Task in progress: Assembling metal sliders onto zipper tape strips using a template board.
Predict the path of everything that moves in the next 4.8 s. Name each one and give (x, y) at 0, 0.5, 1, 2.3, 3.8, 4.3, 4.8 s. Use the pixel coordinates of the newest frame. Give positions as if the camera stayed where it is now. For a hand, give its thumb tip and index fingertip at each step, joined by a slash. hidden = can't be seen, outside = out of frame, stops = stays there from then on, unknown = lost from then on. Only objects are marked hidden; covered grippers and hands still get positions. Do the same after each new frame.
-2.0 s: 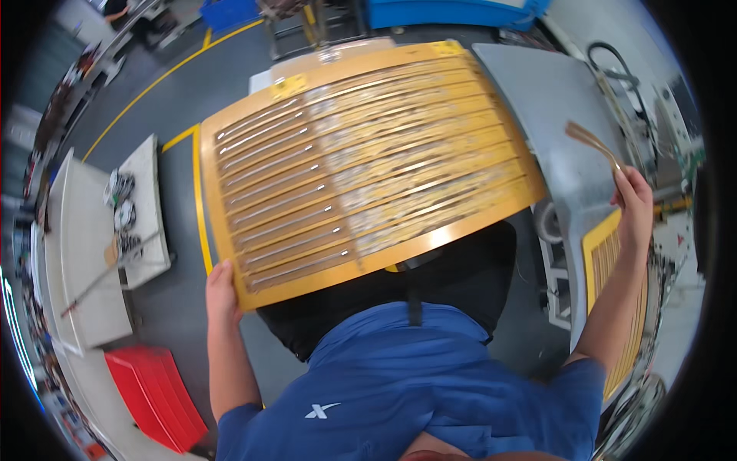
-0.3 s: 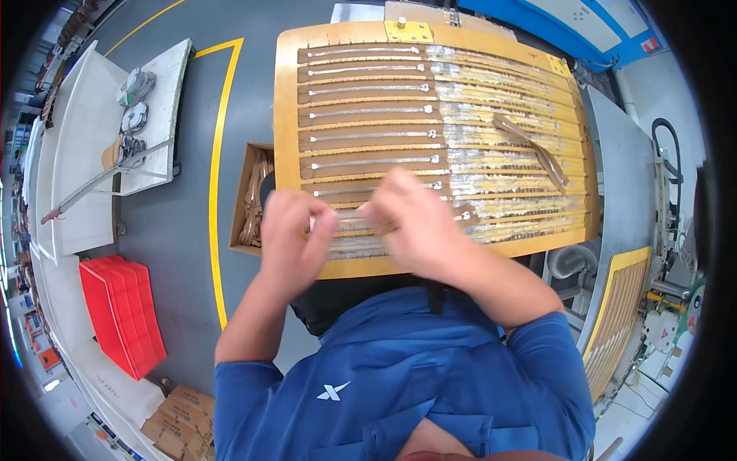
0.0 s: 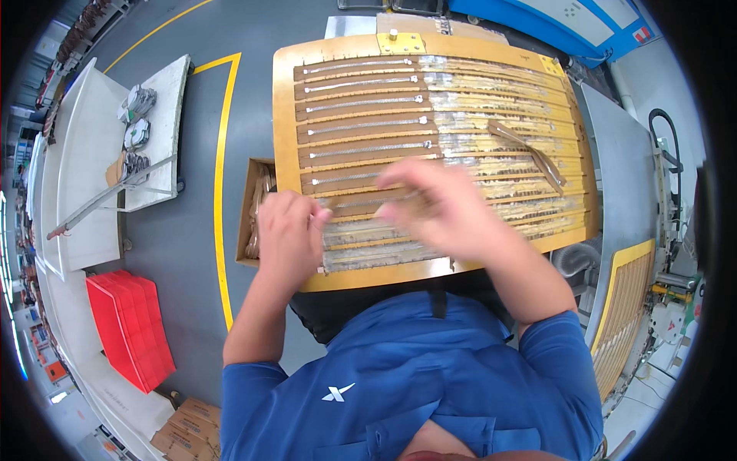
bunch of brown zippers: (417, 207) (458, 168) (491, 122) (355, 122) (428, 131) (306, 226) (252, 260)
left hand: (315, 210)/(309, 211) (318, 198)/(309, 196) (297, 170)/(291, 166) (325, 121)/(317, 121) (350, 56)/(367, 58) (281, 244)/(305, 214) (248, 259)/(249, 245)
right hand: (383, 201)/(394, 197) (417, 163)/(425, 154) (459, 120)/(455, 109) (359, 123)/(352, 95) (388, 132)/(399, 115) (405, 193)/(394, 176) (476, 200)/(465, 201)

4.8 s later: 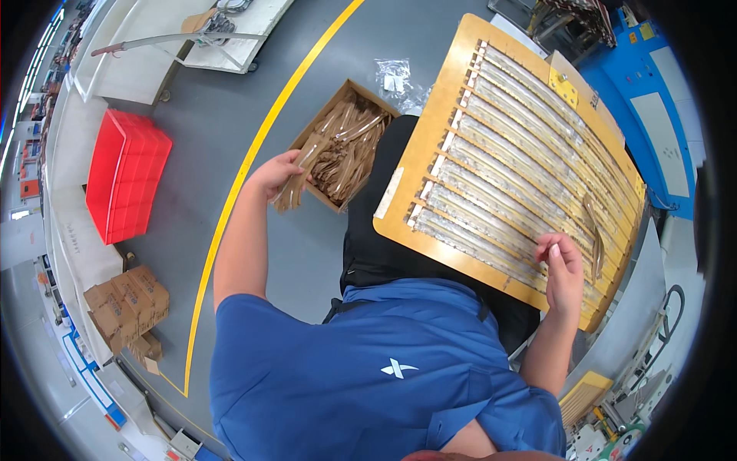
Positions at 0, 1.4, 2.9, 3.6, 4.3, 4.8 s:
brown metal-toothed zipper: (595, 233) (453, 296) (429, 257) (441, 264) stops
bunch of brown zippers: (302, 171) (392, 179) (392, 179) hidden hidden hidden
left hand: (300, 167)/(308, 155) (428, 292)/(425, 285) (400, 237)/(381, 180) (397, 236)/(378, 177) stops
right hand: (549, 246)/(540, 241) (476, 308)/(480, 306) (458, 268)/(477, 277) (477, 275)/(491, 281) (484, 278)/(503, 269) (487, 287)/(505, 271)

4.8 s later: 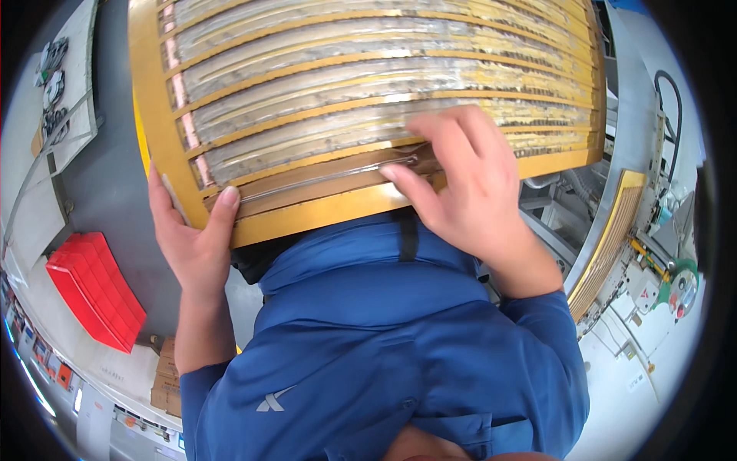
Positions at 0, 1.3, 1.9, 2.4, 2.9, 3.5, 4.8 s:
brown metal-toothed zipper: (322, 179) (343, 178) (397, 64) stops
left hand: (227, 187)/(166, 150) (219, 189)/(160, 153) (225, 176)/(183, 127) (202, 44)/(161, 26) (207, 47)/(166, 32) (517, 126)/(510, 150) (498, 198)/(490, 184)
right hand: (408, 169)/(419, 134) (451, 191)/(434, 165) (548, 161)/(537, 159) (550, 109)/(544, 108) (499, 63)/(512, 67) (512, 63)/(511, 57) (650, 105)/(643, 85)

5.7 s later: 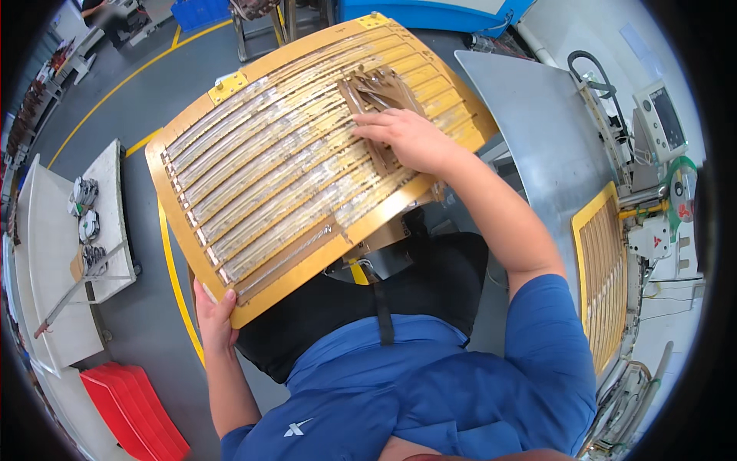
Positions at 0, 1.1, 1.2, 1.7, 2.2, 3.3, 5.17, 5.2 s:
bundle of brown zippers: (380, 109) (406, 133) stops
left hand: (233, 289)/(206, 263) (231, 292)/(224, 301) (232, 287)/(224, 299) (229, 281)/(201, 271) (231, 285)/(205, 269) (233, 286)/(210, 271) (233, 288)/(191, 259) (234, 289)/(191, 260)
right hand: (386, 138)/(359, 130) (309, 251)/(320, 244) (306, 245)/(320, 237) (310, 233)/(322, 222) (310, 231)/(315, 215) (302, 280)/(278, 260) (425, 116)/(428, 116) (425, 115)/(428, 114)

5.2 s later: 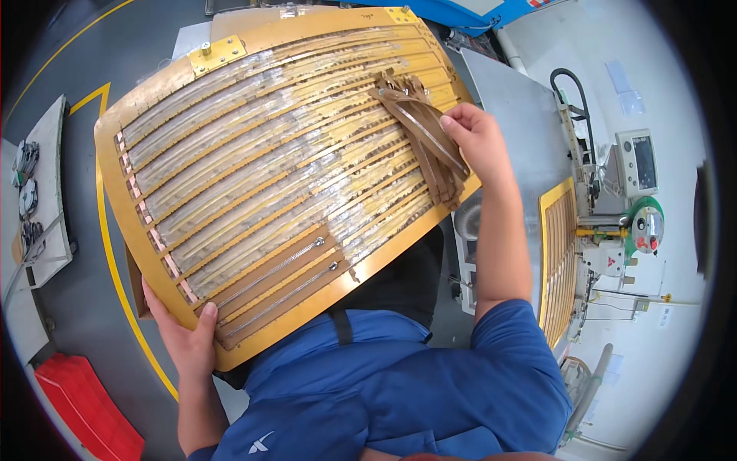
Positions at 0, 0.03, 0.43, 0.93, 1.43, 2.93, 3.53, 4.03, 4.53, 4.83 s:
brown metal-toothed zipper: (426, 129) (425, 132) (433, 183) (257, 288) (237, 270) (235, 275) (256, 262) (254, 261) (262, 257) (252, 263)
left hand: (206, 307)/(148, 270) (206, 307)/(148, 270) (212, 308)/(150, 272) (171, 288)/(153, 261) (192, 285)/(155, 245) (199, 280)/(133, 253) (190, 284)/(131, 257) (190, 282)/(131, 256) (190, 282)/(133, 261) (199, 281)/(135, 255)
right hand: (439, 122)/(440, 122) (441, 122)/(441, 119) (434, 172)/(417, 158) (238, 296)/(244, 286) (220, 266)/(241, 262) (230, 270)/(257, 252) (277, 231)/(321, 220) (276, 234)/(319, 217) (247, 321)/(216, 294) (283, 282)/(258, 262)

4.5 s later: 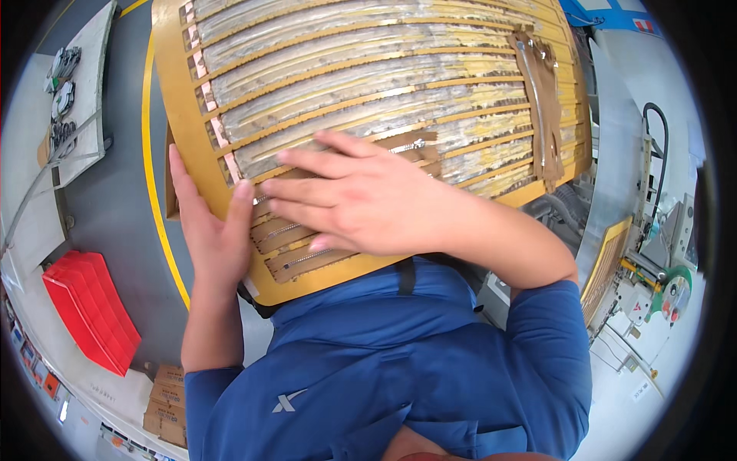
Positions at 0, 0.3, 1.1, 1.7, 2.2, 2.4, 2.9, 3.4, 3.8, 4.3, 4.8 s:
brown metal-toothed zipper: (340, 171) (326, 175) (336, 196) stops
brown metal-toothed zipper: hidden hidden (528, 102) (538, 110) (365, 171) (310, 170) (291, 177) (295, 176) (322, 169) (336, 162) (333, 162)
left hand: (250, 182)/(176, 148) (262, 183)/(181, 140) (258, 216)/(183, 164) (260, 222)/(183, 168) (266, 214)/(197, 160) (224, 190)/(193, 143) (253, 186)/(190, 132) (258, 181)/(190, 132) (253, 186)/(186, 139) (246, 182)/(178, 141) (238, 184)/(176, 144)
right hand: (314, 244)/(283, 204) (376, 207)/(350, 175) (530, 134)/(543, 138) (556, 137)/(551, 134) (344, 194)/(350, 179) (288, 181)/(304, 170) (278, 178)/(310, 168) (281, 178)/(311, 174) (372, 150)/(405, 146) (388, 143)/(425, 136) (383, 137)/(420, 132)

